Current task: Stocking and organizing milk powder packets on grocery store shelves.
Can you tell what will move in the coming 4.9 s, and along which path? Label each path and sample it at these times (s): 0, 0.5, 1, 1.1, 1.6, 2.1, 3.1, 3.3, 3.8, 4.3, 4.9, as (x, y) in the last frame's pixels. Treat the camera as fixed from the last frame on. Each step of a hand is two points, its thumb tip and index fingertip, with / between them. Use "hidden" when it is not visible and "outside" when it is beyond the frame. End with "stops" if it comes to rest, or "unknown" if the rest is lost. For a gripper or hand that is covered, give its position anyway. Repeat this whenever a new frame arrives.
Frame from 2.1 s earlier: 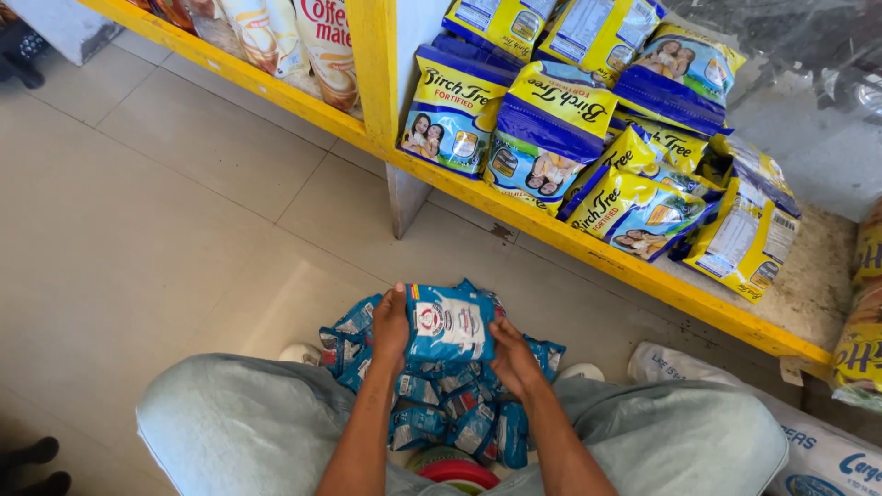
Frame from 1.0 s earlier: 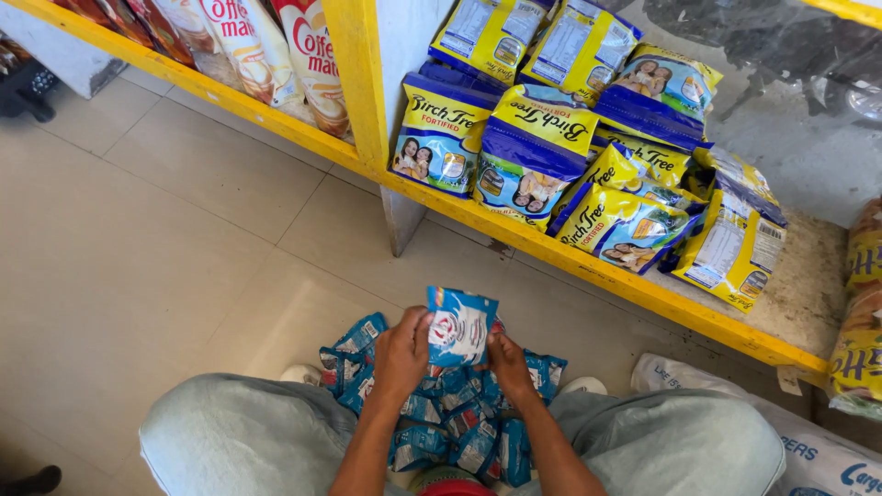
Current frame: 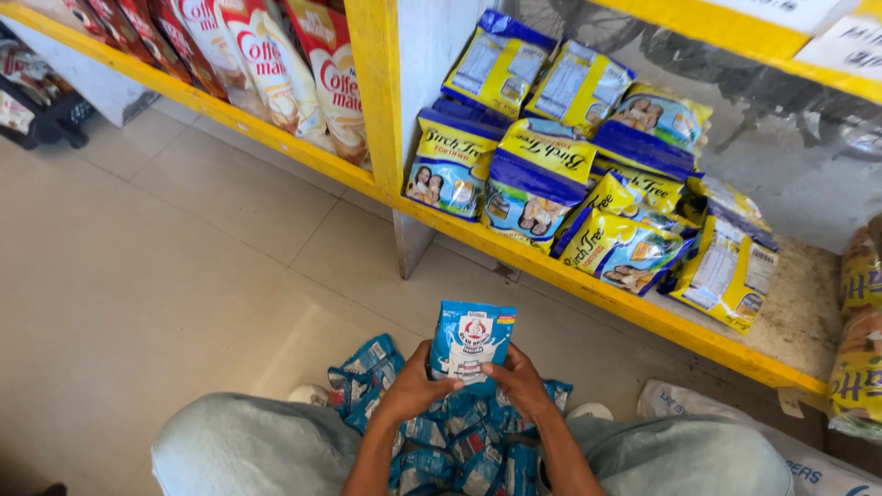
blue Bear Brand milk packet: (471, 344) (517, 298) outside hidden hidden hidden hidden hidden hidden hidden hidden
left hand: (463, 383)/(447, 345) (476, 334)/(470, 278) (603, 138)/(609, 24) (674, 13)/outside outside outside outside outside (523, 137)/(541, 96) (441, 366)/(442, 364) (452, 406)/(451, 404)
right hand: (483, 366)/(481, 342) (523, 339)/(531, 285) (758, 108)/(835, 10) outside unknown

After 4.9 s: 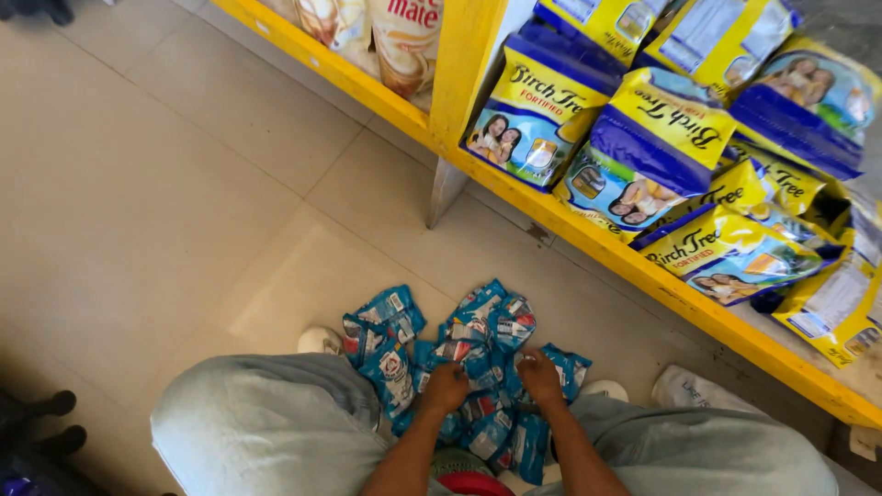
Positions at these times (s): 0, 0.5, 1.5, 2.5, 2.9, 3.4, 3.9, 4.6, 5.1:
blue Bear Brand milk packet: (513, 324) (517, 328) (498, 335) (534, 387) (558, 383) (584, 395) (604, 408) (601, 443) (609, 407)
left hand: (464, 373)/(462, 369) (482, 373)/(478, 374) (470, 329)/(475, 319) (472, 336)/(474, 324) (505, 345)/(516, 331) (525, 370)/(530, 359) (520, 387)/(519, 386) (582, 456)/(567, 393) (604, 425)/(580, 357)
right hand: (520, 364)/(521, 354) (503, 355)/(508, 341) (532, 351)/(520, 360) (580, 377)/(571, 383) (624, 356)/(597, 373) (646, 354)/(618, 373) (666, 368)/(650, 388) (604, 418)/(617, 418) (612, 424)/(605, 387)

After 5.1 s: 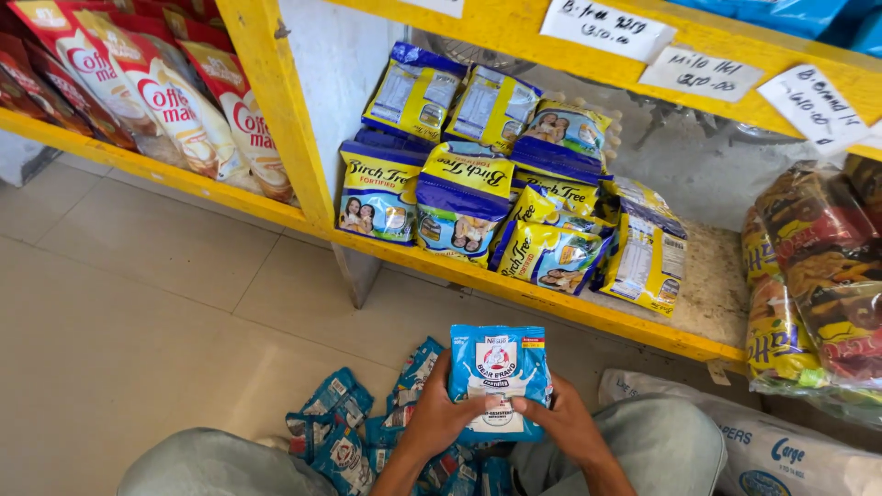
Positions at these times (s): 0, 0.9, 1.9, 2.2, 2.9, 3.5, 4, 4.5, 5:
blue Bear Brand milk packet: (498, 382) (637, 260) outside outside hidden hidden hidden hidden hidden
left hand: (496, 398)/(475, 353) (531, 331)/(533, 243) outside outside outside (455, 151)/(459, 131) (400, 366)/(398, 363) (422, 440)/(417, 451) (411, 428)/(390, 404)
right hand: (515, 401)/(510, 376) (602, 340)/(632, 262) outside outside outside (650, 41)/(653, 4) (445, 331)/(447, 311) (423, 394)/(421, 391) (446, 422)/(453, 404)

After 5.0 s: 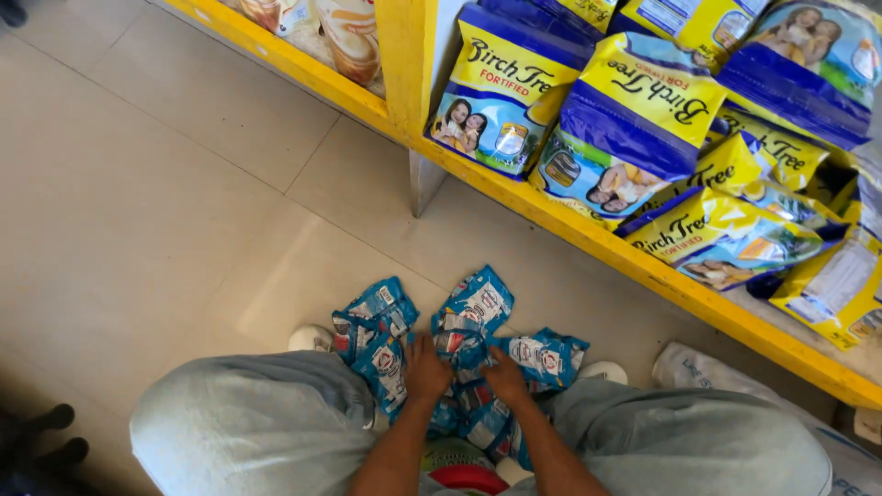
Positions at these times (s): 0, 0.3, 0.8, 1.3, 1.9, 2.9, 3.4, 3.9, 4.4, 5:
blue Bear Brand milk packet: (462, 349) (462, 349) (464, 352) (474, 339) (502, 354) (529, 364) (533, 358) (550, 359) (537, 355) (533, 389)
left hand: (446, 363)/(428, 333) (447, 369)/(441, 340) (448, 341)/(442, 350) (437, 318)/(442, 324) (499, 343)/(482, 338) (483, 351)/(463, 358) (468, 349)/(474, 373) (516, 389)/(501, 353) (465, 352)/(474, 352) (525, 402)/(488, 341)
right hand: (481, 361)/(491, 343) (475, 359)/(493, 345) (475, 362)/(476, 376) (513, 342)/(511, 354) (489, 366)/(491, 343) (547, 351)/(540, 338) (595, 343)/(561, 325) (608, 344)/(579, 325) (603, 341)/(586, 332) (587, 355)/(566, 359)

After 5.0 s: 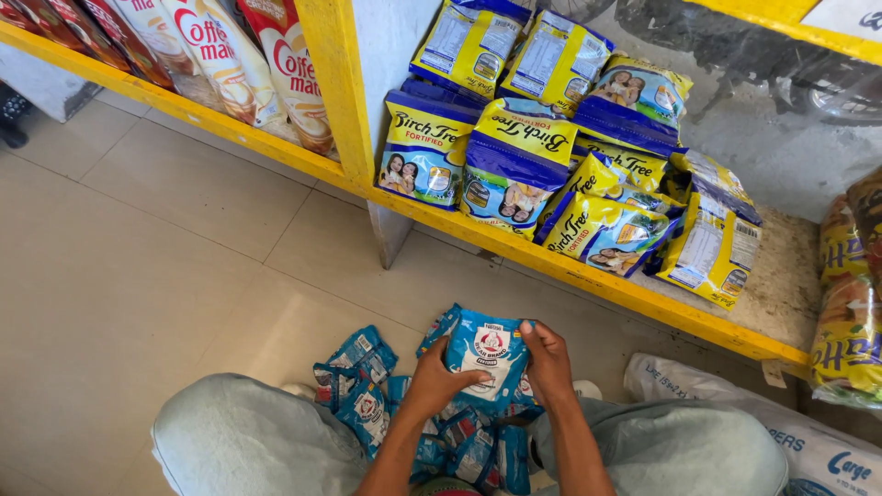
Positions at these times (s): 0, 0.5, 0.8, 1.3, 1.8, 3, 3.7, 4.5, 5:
blue Bear Brand milk packet: (487, 358) (473, 349) (480, 349) (499, 337) (599, 294) hidden outside hidden hidden
left hand: (486, 377)/(452, 336) (459, 343)/(455, 337) (467, 350)/(459, 334) (484, 363)/(470, 320) (528, 345)/(536, 242) outside outside outside (639, 96)/(667, 74)
right hand: (528, 327)/(513, 334) (484, 373)/(482, 349) (492, 370)/(489, 344) (512, 350)/(510, 327) (594, 328)/(601, 270) outside unknown

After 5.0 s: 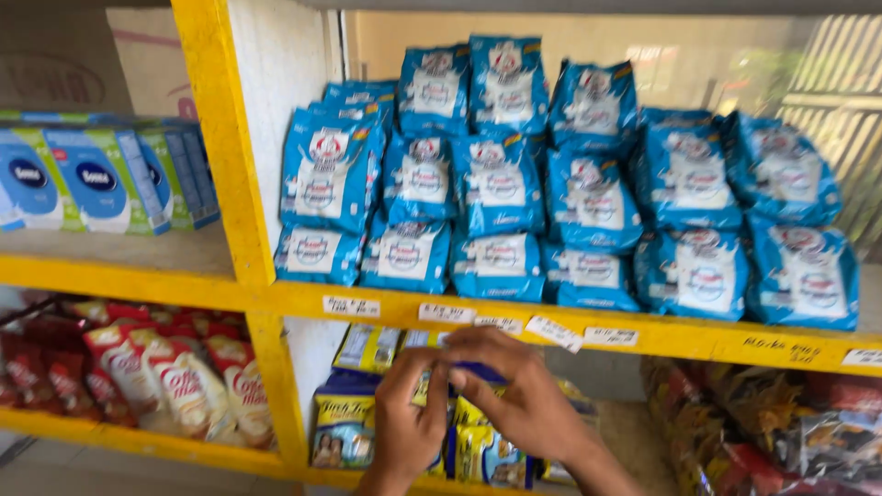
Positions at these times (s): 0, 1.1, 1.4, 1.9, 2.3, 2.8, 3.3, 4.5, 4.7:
left hand: (440, 365)/(446, 356) outside outside outside outside outside outside outside outside
right hand: (453, 374)/(448, 357) outside outside outside outside outside outside outside outside

